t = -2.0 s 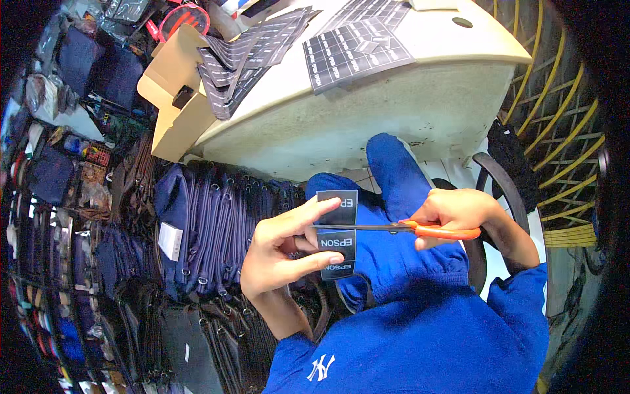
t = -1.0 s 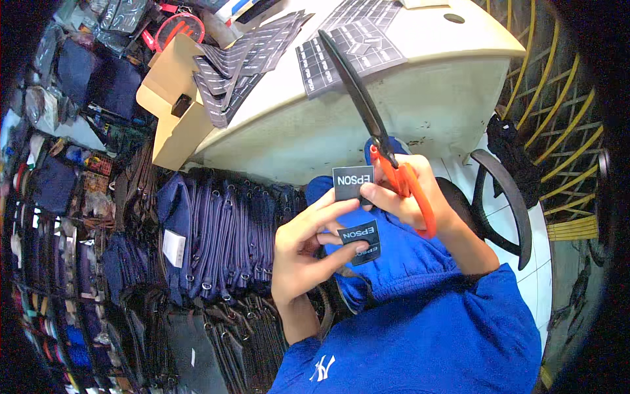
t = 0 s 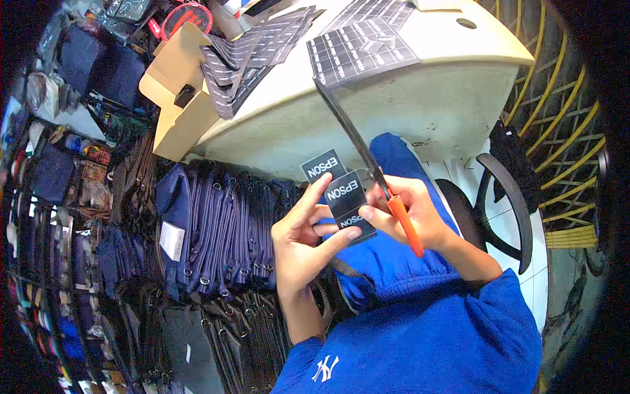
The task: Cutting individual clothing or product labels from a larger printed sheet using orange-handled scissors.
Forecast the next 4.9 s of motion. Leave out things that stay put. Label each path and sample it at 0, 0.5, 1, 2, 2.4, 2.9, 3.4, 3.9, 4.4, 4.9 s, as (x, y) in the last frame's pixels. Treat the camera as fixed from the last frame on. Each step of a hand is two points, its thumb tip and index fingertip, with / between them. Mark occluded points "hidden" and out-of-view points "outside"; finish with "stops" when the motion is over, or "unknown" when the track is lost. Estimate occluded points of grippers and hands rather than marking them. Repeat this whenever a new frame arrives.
orange-handled scissors: (380, 180) (382, 183) (382, 181) (373, 185) (398, 198) (410, 213) (409, 220) (413, 227) stops
single black EPSON label: (323, 168) (305, 163) (323, 171) (317, 176) (298, 175) (286, 168) (311, 183) (339, 188) stops
black EPSON label strip piece: (350, 207) (348, 200) (342, 200) (330, 205) (319, 214) (305, 207) (327, 227) (345, 237) stops
left hand: (356, 232)/(326, 175) (345, 217)/(302, 169) (341, 206)/(314, 174) (341, 231)/(313, 189) (332, 238)/(296, 183) (325, 229)/(296, 190) (343, 255)/(318, 199) (352, 266)/(346, 208) (354, 264)/(351, 206) (358, 271)/(346, 207)
right hand: (361, 212)/(372, 210) (359, 215)/(368, 199) (359, 213)/(366, 199) (359, 230)/(365, 212) (407, 253)/(402, 220) (426, 258)/(411, 219) (438, 256)/(413, 228) (441, 258)/(428, 232) (439, 262)/(426, 238) (432, 259)/(429, 238)

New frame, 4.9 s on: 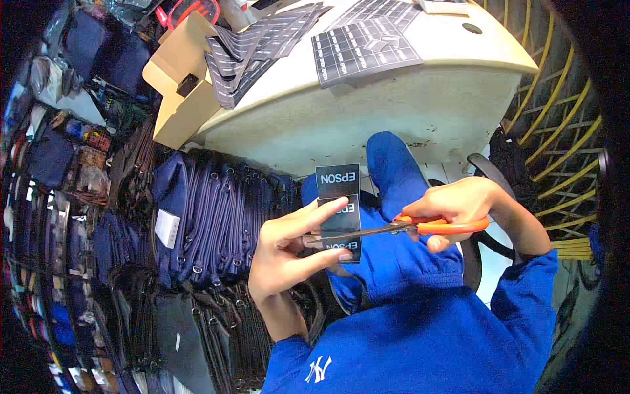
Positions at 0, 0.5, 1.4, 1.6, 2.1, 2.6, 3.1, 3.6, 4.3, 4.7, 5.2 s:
orange-handled scissors: (404, 226) (406, 227) (408, 229) (406, 229) (406, 229) (407, 230) (409, 229) (417, 196) (361, 136) (390, 111) (438, 122)
single black EPSON label: (338, 180) (341, 180) (344, 180) (343, 180) (343, 182) (344, 183) (345, 181) (320, 149) (323, 123) (311, 103) hidden
black EPSON label strip piece: (340, 231) (342, 233) (345, 233) (343, 234) (342, 235) (343, 236) (345, 237) (338, 218) (349, 172) (366, 136) (405, 139)
left hand: (349, 263)/(341, 199) (346, 262)/(341, 200) (347, 263)/(349, 201) (343, 260)/(347, 202) (346, 263)/(347, 201) (346, 261)/(347, 203) (348, 264)/(345, 202) (342, 224)/(323, 167) (347, 175)/(326, 137) (315, 122)/(312, 112) (349, 53)/(339, 38)
right hand: (424, 256)/(422, 236) (421, 252)/(424, 236) (421, 250)/(437, 237) (420, 252)/(436, 237) (419, 251)/(438, 235) (422, 252)/(436, 238) (423, 253)/(442, 234) (429, 229)/(441, 210) (361, 170)/(364, 168) (379, 137)/(386, 139) (415, 141)/(422, 142)

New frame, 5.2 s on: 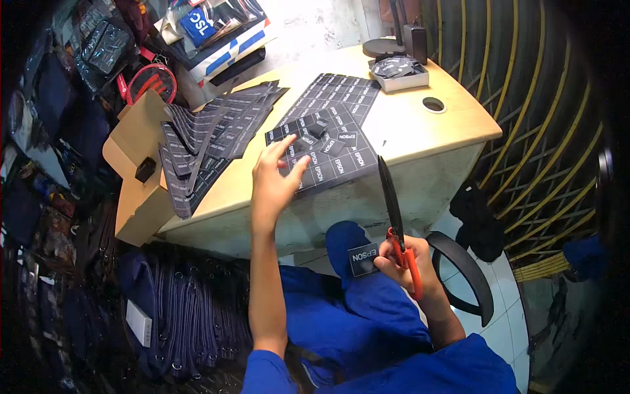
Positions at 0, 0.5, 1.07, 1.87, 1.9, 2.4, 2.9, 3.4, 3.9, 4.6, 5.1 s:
orange-handled scissors: (398, 236) (337, 230) (345, 244) (323, 270) (323, 270) (320, 275) stops
black EPSON label strip piece: (364, 259) (324, 268) (292, 241) (280, 242) (280, 243) (277, 248) (276, 250) (275, 251) (277, 252) (275, 253) (272, 253)
left hand: (305, 161)/(294, 141) (320, 265)/(319, 247) (298, 245)/(293, 243) (290, 245)/(282, 246) (291, 245)/(283, 246) (287, 250)/(278, 251) (286, 254)/(277, 254) stops
right hand: (374, 260)/(381, 259) (332, 264)/(340, 249) (332, 278)/(334, 260) (326, 293)/(321, 287) (326, 294)/(321, 287) (325, 298)/(319, 291) (326, 298)/(319, 291) (328, 298)/(321, 294) (326, 296)/(327, 296) stops

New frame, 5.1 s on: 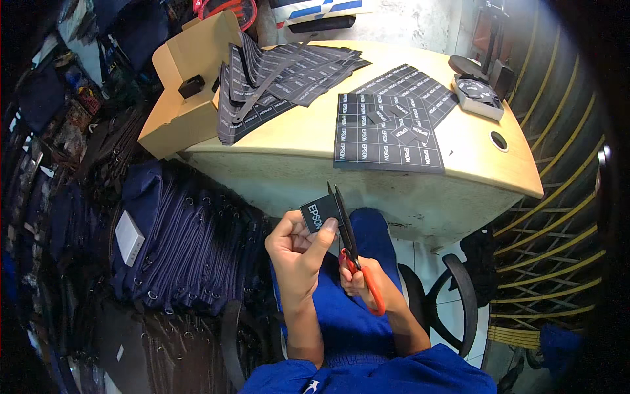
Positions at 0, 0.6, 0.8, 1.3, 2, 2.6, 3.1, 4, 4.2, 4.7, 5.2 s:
orange-handled scissors: (351, 254) (350, 255) (351, 254) (348, 257) (348, 257) (346, 258) (362, 242) (322, 251) (319, 252) stops
right hand: (344, 274)/(348, 280) (343, 275)/(347, 282) (353, 274)/(349, 281) (350, 277)/(349, 283) (342, 277)/(348, 287) (341, 278)/(351, 289) (359, 253)/(354, 274) (318, 254)/(326, 269) (314, 256)/(325, 271) (312, 259)/(324, 271) (313, 259)/(329, 274)

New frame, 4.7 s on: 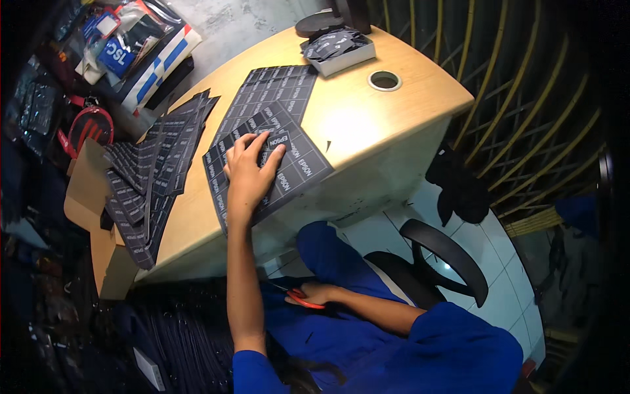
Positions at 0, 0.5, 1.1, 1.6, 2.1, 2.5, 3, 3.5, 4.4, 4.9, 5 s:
orange-handled scissors: (292, 294) (292, 294) (291, 294) (296, 293) (297, 292) (296, 287) (299, 276) (328, 244) (313, 267) (320, 289) (328, 294)
small pile of cut EPSON labels: (266, 150) (266, 146) (263, 104) (335, 45) hidden hidden hidden hidden hidden hidden hidden
printed EPSON label sheet: (267, 165) (267, 165) (267, 165) (267, 165) (265, 154) (259, 172) (236, 200) (248, 222) (306, 297) (287, 311) (283, 308)
left hand: (282, 151)/(265, 136) (265, 148)/(259, 140) (256, 106)/(258, 108) (328, 42)/(297, 30) (309, 190)/(288, 152) (273, 223)/(276, 191) (248, 254)/(249, 227) (260, 279)/(261, 258) (305, 335)/(296, 337) (268, 348)/(296, 314) (258, 348)/(279, 309)
right hand: (287, 302)/(307, 301) (288, 301)/(313, 301) (288, 304)/(309, 300) (292, 297)/(309, 297) (292, 299)/(290, 300) (291, 294)/(301, 296) (296, 285)/(313, 290) (330, 252)/(318, 268) (301, 300)/(300, 288) (295, 323)/(291, 308) (294, 325)/(291, 310)

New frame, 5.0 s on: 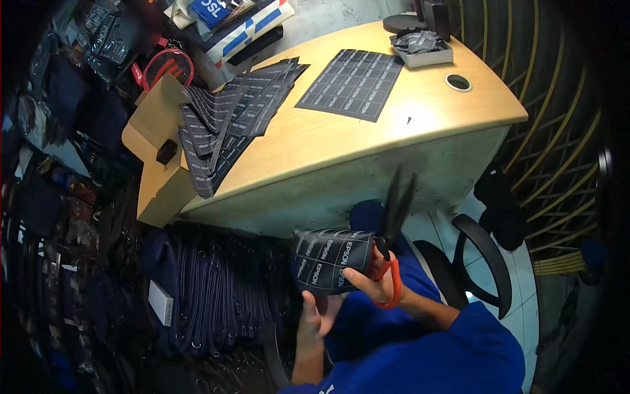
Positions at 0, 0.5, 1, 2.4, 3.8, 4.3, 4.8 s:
orange-handled scissors: (384, 248) (433, 159) (418, 157) (415, 193) (393, 226) stops
printed EPSON label sheet: (333, 260) (299, 63) (340, 143) (334, 152) (339, 155) stops
left hand: (300, 290)/(330, 260) (290, 98)/(299, 79) (311, 148)/(306, 143) (360, 180)/(362, 177) (374, 188)/(375, 189) stops
right hand: (345, 272)/(345, 258) (377, 177)/(386, 173) (390, 170)/(399, 178) (392, 204)/(400, 202) (393, 240)/(384, 245) (394, 237)/(387, 246) (393, 233)/(390, 248)

